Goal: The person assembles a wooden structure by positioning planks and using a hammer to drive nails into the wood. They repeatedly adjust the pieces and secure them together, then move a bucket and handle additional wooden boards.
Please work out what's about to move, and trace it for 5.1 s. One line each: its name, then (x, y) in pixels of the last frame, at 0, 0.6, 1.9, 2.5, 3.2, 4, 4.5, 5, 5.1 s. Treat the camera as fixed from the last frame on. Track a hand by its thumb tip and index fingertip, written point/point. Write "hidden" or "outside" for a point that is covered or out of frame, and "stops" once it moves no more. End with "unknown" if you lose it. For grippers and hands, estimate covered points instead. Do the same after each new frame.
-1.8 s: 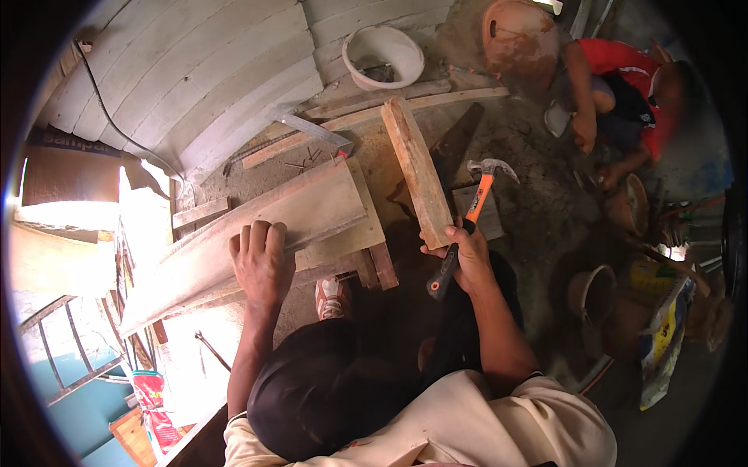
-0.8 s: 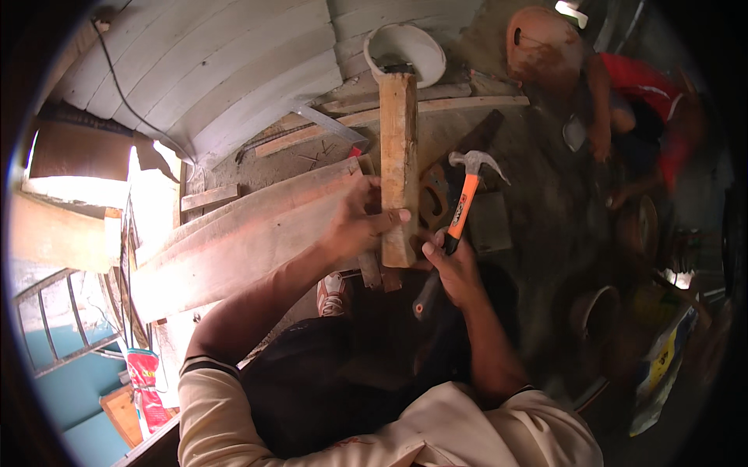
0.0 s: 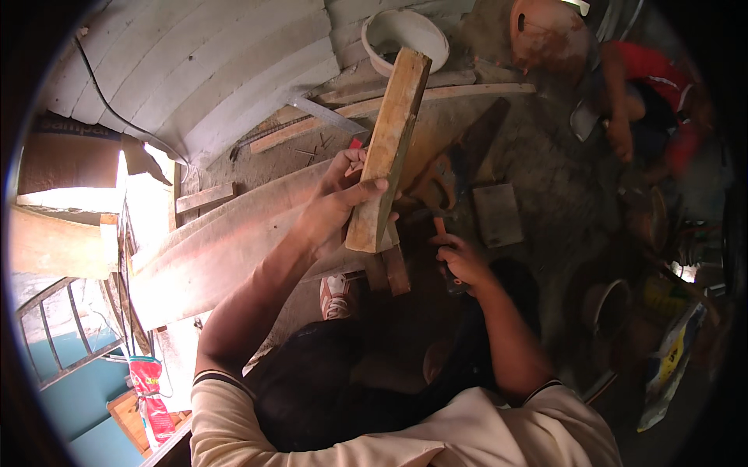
long wide wooden plank: (251, 243) (251, 243) (251, 243) (251, 243) (251, 243) (274, 238) (271, 236) (276, 229) (274, 230)
short wooden batten: (389, 146) (416, 184) (518, 226) (521, 229) (513, 237) (450, 185) (415, 203) (402, 208) (394, 209)
orange-handled claw hammer: (441, 229) (436, 203) stops
left hand: (385, 187)/(376, 160) (361, 213)/(379, 174) (384, 138)/(392, 129) (381, 133)/(391, 128) (366, 128)/(374, 121) (336, 161)/(329, 165) (340, 154)/(325, 167) (328, 139)/(318, 150) (323, 132)/(317, 143)
right hand: (439, 253)/(430, 243) (492, 206)/(503, 182) (540, 226)/(563, 214) (528, 227)/(562, 225) (515, 231)/(555, 221) (484, 247)/(509, 236) (429, 280)/(450, 236) (415, 285)/(430, 244) (411, 290)/(426, 245)

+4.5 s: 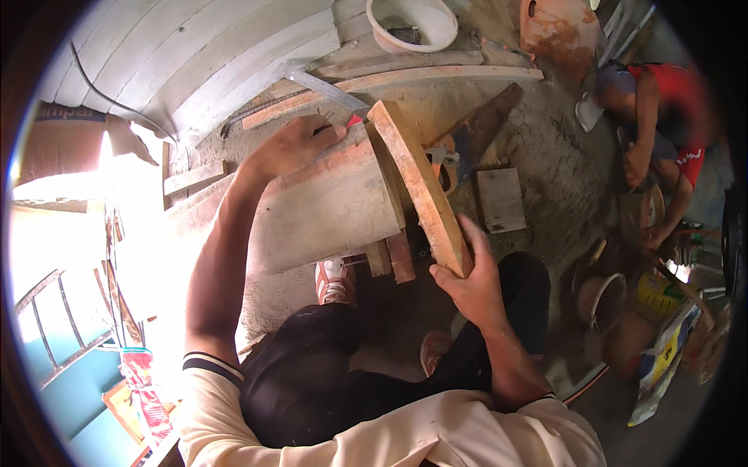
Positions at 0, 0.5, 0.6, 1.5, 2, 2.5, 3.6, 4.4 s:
long wide wooden plank: (267, 219) (268, 213) (265, 214) (259, 217) (252, 217) (248, 217) (263, 225) (263, 225)
short wooden batten: (422, 184) (412, 189) (405, 190) (389, 253) (391, 256) (391, 256) (395, 265) (395, 265)
orange-handled claw hammer: (438, 163) (438, 163) (438, 163) (438, 163) (438, 163) (438, 163) (433, 192) (512, 183)
left hand: (342, 130)/(325, 143) (331, 113)/(319, 125) (325, 104)/(317, 117) (318, 109)/(307, 133) (314, 111)/(307, 131) (315, 112)/(310, 132) (330, 111)/(320, 126) (333, 113)/(328, 125)
right hand: (436, 268)/(459, 222) (422, 273)/(438, 229) (417, 278)/(434, 231) (380, 297)/(402, 239) (381, 295)/(403, 239) (379, 298)/(401, 244) (429, 245)/(423, 239) (503, 139)/(507, 144)

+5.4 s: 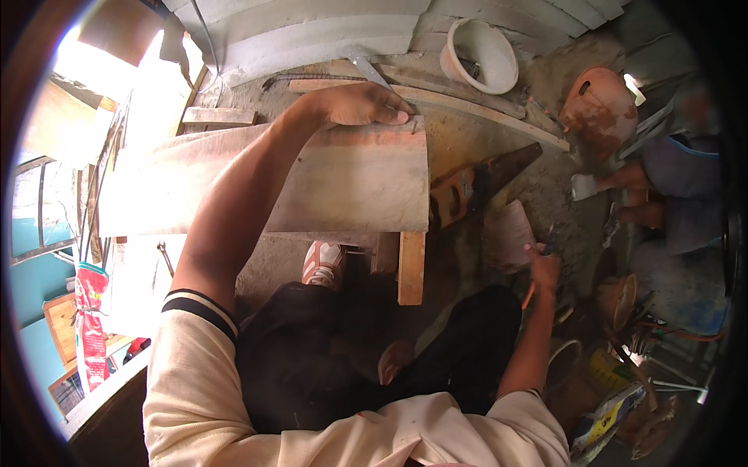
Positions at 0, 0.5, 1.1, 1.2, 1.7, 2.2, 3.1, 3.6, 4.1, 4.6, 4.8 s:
orange-handled claw hammer: (532, 290) (502, 283) (473, 246) (514, 238) (461, 90) (454, 89) (463, 132) (469, 83) (500, 181) (501, 236) (495, 234)
small square wooden board: (510, 236) (444, 192) (418, 183) (417, 185) (415, 186) (410, 184) (416, 180) (416, 180) (416, 180) (416, 182) (462, 187)
metal nail: hidden hidden hidden hidden hidden hidden hidden (398, 104) (406, 101) (413, 98) (412, 99)
left hand: (409, 120)/(406, 115) (406, 76)/(406, 119) (412, 144)/(408, 122) (404, 163)/(411, 121) (408, 161)/(411, 123) (411, 163)/(415, 130) (395, 93)/(379, 114) (399, 113)/(405, 105) (398, 105)/(402, 103) (404, 106)/(396, 107) (403, 106)/(395, 107)
right hand: (527, 246)/(534, 249) (486, 239)/(496, 227) (468, 227)/(472, 211) (492, 218)/(502, 202) outside outside/(432, 4) (517, 3)/(522, 56) outside/(548, 2) (371, 16)/(411, 36) (475, 180)/(478, 159) (519, 178)/(512, 163)

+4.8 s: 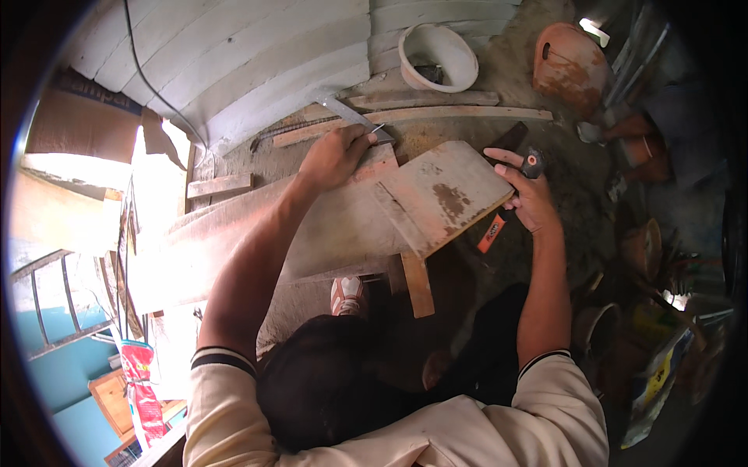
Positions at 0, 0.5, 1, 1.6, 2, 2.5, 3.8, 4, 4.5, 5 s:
long wide wooden plank: (245, 231) (245, 231) (294, 222) (298, 213) (293, 220) (296, 217) (285, 224) stops
short wooden batten: (417, 284) (417, 284) (417, 284) (447, 223) (451, 230) (433, 218) (408, 274) (408, 272) stops
orange-handled claw hammer: (496, 228) (527, 224) (514, 250) (496, 282) stops
small square wooden board: (444, 196) (496, 180) stops
metal nail: (378, 128) (372, 129) (368, 123) (363, 115) (370, 124) (373, 128) (368, 131) stops
left hand: (372, 137)/(367, 140) (370, 139)/(366, 138) (369, 139)/(360, 145) (359, 124)/(354, 138) (364, 132)/(359, 141) (368, 136)/(360, 148) stops
right hand: (497, 169)/(488, 156) (495, 163)/(504, 166) (446, 229)/(448, 216) (453, 274)/(435, 240) (472, 263)/(437, 240) (435, 279)/(442, 236) (395, 295)/(416, 247) (395, 294)/(418, 246) (396, 289)/(417, 244) (394, 287)/(415, 239)

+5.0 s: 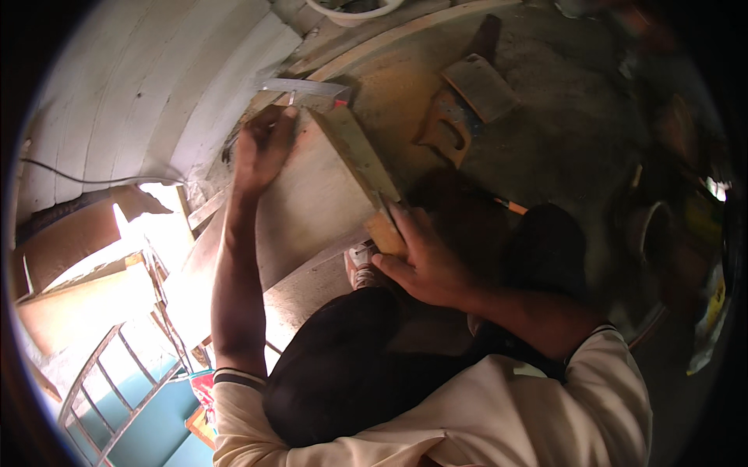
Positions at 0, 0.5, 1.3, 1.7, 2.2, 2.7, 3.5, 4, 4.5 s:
long wide wooden plank: (267, 222) (269, 220) (268, 222) (268, 221) (247, 247) stops
short wooden batten: (385, 233) (384, 233) (386, 238) (385, 236) (395, 249) stops
orange-handled claw hammer: (514, 207) (514, 207) (514, 207) (514, 207) (508, 202) (504, 199) (603, 128) (427, 95) (349, 116)
metal nail: (291, 99) (292, 99) (294, 99) (293, 96) (299, 102) (306, 109) (307, 109) (314, 105) (321, 108)
left hand: (291, 111)/(293, 126) (293, 110)/(298, 120) (294, 112)/(298, 126) (293, 109)/(297, 122) (295, 108)/(298, 124) (296, 119)/(302, 108) (309, 121)/(313, 124) (314, 116)/(315, 116) (317, 119)/(317, 110)
right hand: (379, 257)/(385, 195) (378, 257)/(385, 196) (386, 261)/(387, 195) (380, 260)/(387, 193) (472, 176)/(471, 174) (524, 204)/(529, 195) (603, 170)/(593, 154) (459, 152)/(454, 119) (407, 145)/(395, 101)

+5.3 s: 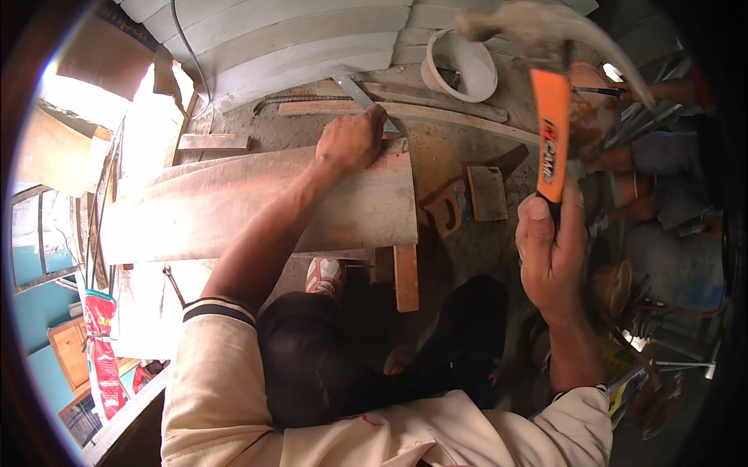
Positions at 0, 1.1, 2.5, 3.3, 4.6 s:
orange-handled claw hammer: (552, 152) (467, 180) (455, 185) (460, 181) (461, 269)
left hand: (377, 124)/(375, 121) (386, 126)/(381, 124) (382, 131)/(379, 126) (390, 122)/(384, 119) (347, 148)/(349, 145)
right hand: (524, 207)/(535, 166) (495, 197)/(504, 193) (474, 206)/(489, 199) (474, 213)/(484, 216) (401, 300)/(435, 283)

